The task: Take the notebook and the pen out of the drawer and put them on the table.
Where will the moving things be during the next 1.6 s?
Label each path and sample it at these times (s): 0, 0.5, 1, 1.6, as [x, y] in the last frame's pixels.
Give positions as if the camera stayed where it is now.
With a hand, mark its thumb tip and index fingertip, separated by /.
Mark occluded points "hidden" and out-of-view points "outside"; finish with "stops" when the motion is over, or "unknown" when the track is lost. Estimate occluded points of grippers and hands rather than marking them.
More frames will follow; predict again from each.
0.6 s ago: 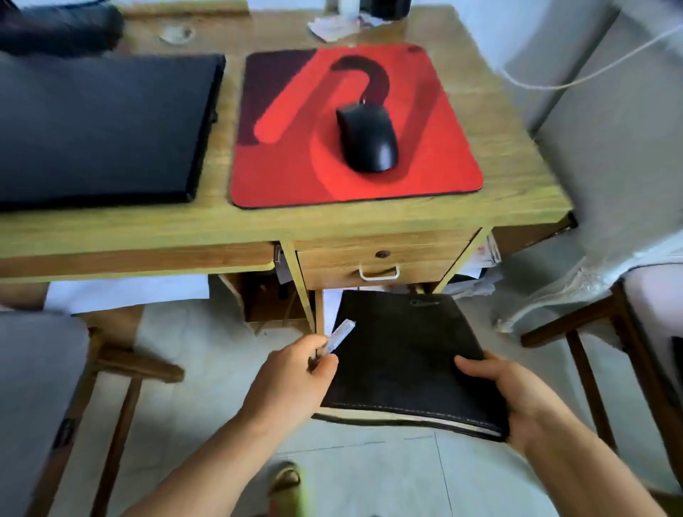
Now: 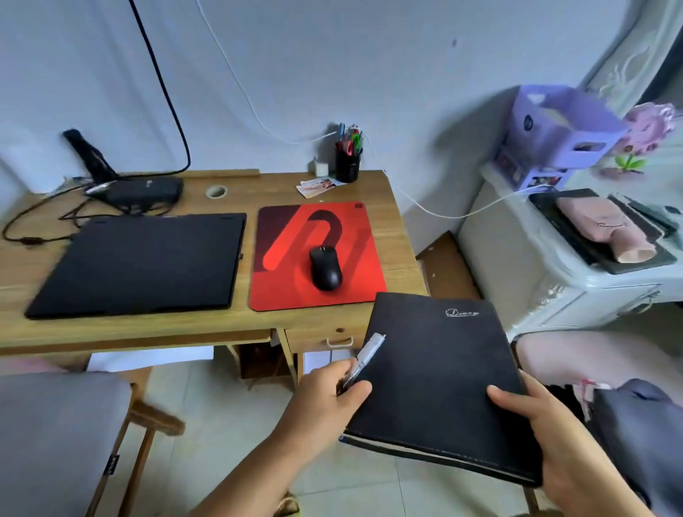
black diary notebook: [443, 384] [395, 250] [391, 251] [380, 244]
pale gray pen: [362, 360] [346, 258] [350, 251] [356, 226]
left hand: [369, 379]/[368, 381] [349, 271]/[346, 262] [347, 258]/[349, 258] [352, 230]/[350, 225]
right hand: [481, 396]/[473, 366] [427, 257]/[430, 232] [418, 259]/[419, 242] [403, 248]/[416, 238]

